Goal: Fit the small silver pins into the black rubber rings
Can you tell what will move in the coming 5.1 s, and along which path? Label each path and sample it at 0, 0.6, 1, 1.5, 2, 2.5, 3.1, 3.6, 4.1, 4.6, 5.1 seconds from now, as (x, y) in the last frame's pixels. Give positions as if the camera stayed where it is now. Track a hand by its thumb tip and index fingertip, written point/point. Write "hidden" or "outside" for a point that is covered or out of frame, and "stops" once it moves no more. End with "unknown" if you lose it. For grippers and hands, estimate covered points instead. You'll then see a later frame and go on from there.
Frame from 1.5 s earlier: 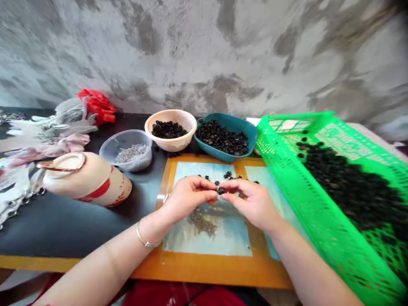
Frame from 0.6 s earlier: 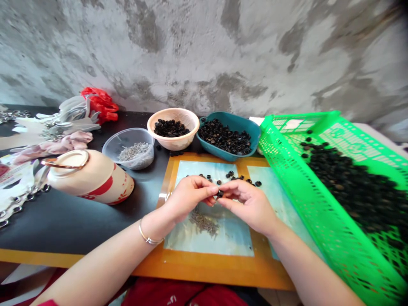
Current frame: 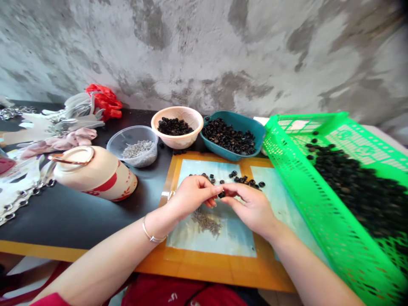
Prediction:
black rubber ring: (221, 195) (222, 196) (223, 197) (229, 199) (229, 200) hidden hidden hidden hidden hidden hidden
left hand: (226, 188)/(215, 196) (225, 184)/(219, 201) (230, 186)/(219, 203) (243, 218)/(233, 195) (238, 220)/(232, 192) (199, 187)/(197, 183) (201, 190)/(202, 191) (204, 189)/(211, 188) stops
right hand: (223, 197)/(219, 188) (221, 199)/(217, 196) (221, 201)/(221, 198) (225, 202)/(230, 204) (227, 205)/(224, 197) outside/(337, 151) (204, 200)/(205, 201) (216, 200)/(214, 203) (216, 203)/(214, 202) (206, 203)/(208, 201) (209, 200)/(211, 202)

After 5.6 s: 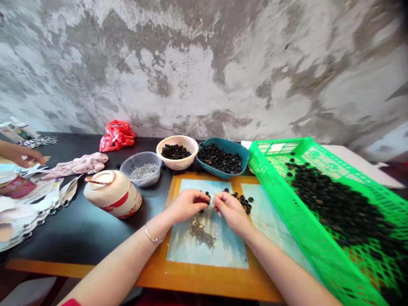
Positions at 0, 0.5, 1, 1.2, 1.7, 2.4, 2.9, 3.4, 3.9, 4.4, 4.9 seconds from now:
left hand: (208, 206)/(211, 202) (211, 209)/(210, 202) (213, 210)/(211, 203) (214, 208)/(211, 204) (215, 206)/(214, 205) (216, 202)/(211, 198) (217, 206)/(212, 200) (215, 202)/(211, 197) (214, 199)/(210, 195) (214, 201)/(212, 197) (215, 204)/(214, 200)
right hand: (214, 197)/(215, 206) (213, 198)/(216, 206) (213, 199)/(216, 208) (213, 198)/(216, 207) (214, 198)/(216, 205) (239, 198)/(241, 200) (220, 202)/(216, 198) (221, 196)/(217, 195) (220, 199)/(218, 195) (218, 205)/(218, 198) (218, 207)/(218, 200)

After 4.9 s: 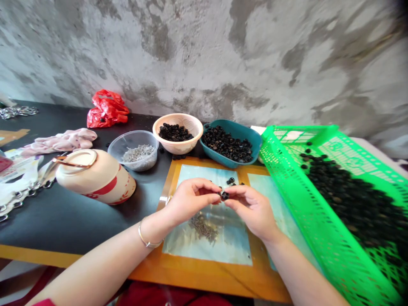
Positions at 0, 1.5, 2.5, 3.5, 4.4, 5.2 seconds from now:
black rubber ring: (224, 196) (222, 206) (223, 208) (228, 209) (227, 206) (383, 177)
left hand: (222, 198)/(221, 193) (224, 201)/(223, 202) (224, 202)/(218, 206) (237, 227)/(239, 209) (236, 223)/(236, 199) (200, 176)/(198, 174)
right hand: (225, 201)/(224, 193) (221, 209)/(225, 206) (221, 212)/(215, 197) (223, 212)/(227, 210) (223, 209)/(224, 204) (402, 183)/(343, 165)

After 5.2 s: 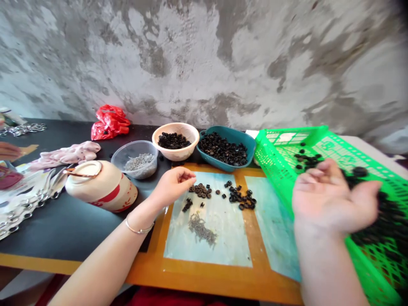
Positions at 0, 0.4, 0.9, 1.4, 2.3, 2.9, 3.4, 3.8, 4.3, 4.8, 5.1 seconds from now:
black rubber ring: hidden hidden hidden hidden hidden (231, 196) (221, 201) (221, 202) (221, 202) (219, 202) (216, 204)
left hand: (197, 180)/(195, 179) (202, 205)/(206, 202) (206, 201)/(209, 198) (213, 202)/(214, 198) (217, 198)/(214, 192) (216, 198)/(214, 192) (219, 201)/(214, 196) (220, 203)/(215, 198) (220, 203)/(215, 198) (220, 200)/(217, 200) (219, 197)/(215, 202)
right hand: (377, 176)/(325, 163) (211, 216)/(208, 218) (208, 219)/(208, 221) (216, 198)/(217, 201) (224, 198)/(222, 194) (230, 200)/(229, 195) (219, 204)/(220, 194) (220, 205)/(221, 199) (220, 206)/(221, 200) (217, 206)/(217, 201) (218, 207)/(216, 202)

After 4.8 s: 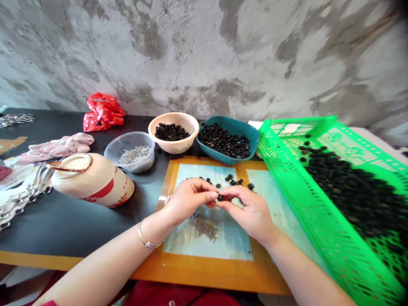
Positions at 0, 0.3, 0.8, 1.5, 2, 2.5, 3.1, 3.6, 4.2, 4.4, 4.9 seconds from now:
black rubber ring: (221, 197) (218, 199) (216, 205) (225, 203) (225, 207) (373, 166) hidden hidden hidden hidden hidden
left hand: (222, 195)/(218, 195) (221, 193)/(216, 197) (222, 194)/(213, 203) (223, 194)/(224, 188) (232, 221)/(226, 206) (194, 181)/(190, 182) (192, 196)/(195, 197) (194, 192)/(196, 192) (212, 194)/(209, 192) stops
right hand: (219, 202)/(219, 197) (219, 202)/(218, 197) (216, 209)/(210, 197) (223, 207)/(222, 201) (223, 212)/(225, 212) (370, 164)/(314, 150) (201, 213)/(195, 209) (200, 213)/(201, 211) (213, 188)/(215, 191) (214, 188)/(216, 190) (213, 191)/(217, 195)

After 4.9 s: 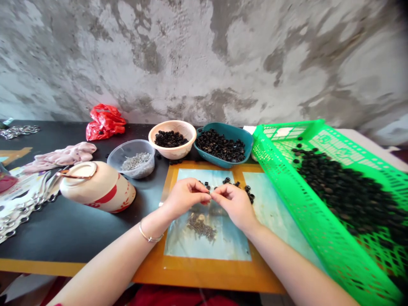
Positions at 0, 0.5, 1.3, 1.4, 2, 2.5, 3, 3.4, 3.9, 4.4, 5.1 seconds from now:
black rubber ring: hidden hidden hidden hidden (231, 200) (220, 193) (218, 197) (218, 198) (218, 200) (216, 202) (215, 210)
left hand: (212, 198)/(205, 194) (211, 193)/(206, 188) (213, 197)/(211, 190) (214, 197)/(212, 191) (213, 196)/(211, 191) (215, 195)/(210, 189) (216, 200)/(212, 194) (217, 201)/(212, 195) (219, 201)/(213, 197) (217, 198)/(214, 200) (219, 203)/(211, 210)
right hand: (211, 194)/(214, 198) (231, 192)/(230, 189) (232, 197)/(233, 195) (232, 197)/(232, 196) (230, 204)/(230, 200) (221, 199)/(221, 192) (220, 202)/(219, 197) (220, 202)/(220, 198) (219, 204)/(219, 199) (218, 207)/(218, 200) (214, 215)/(209, 203)

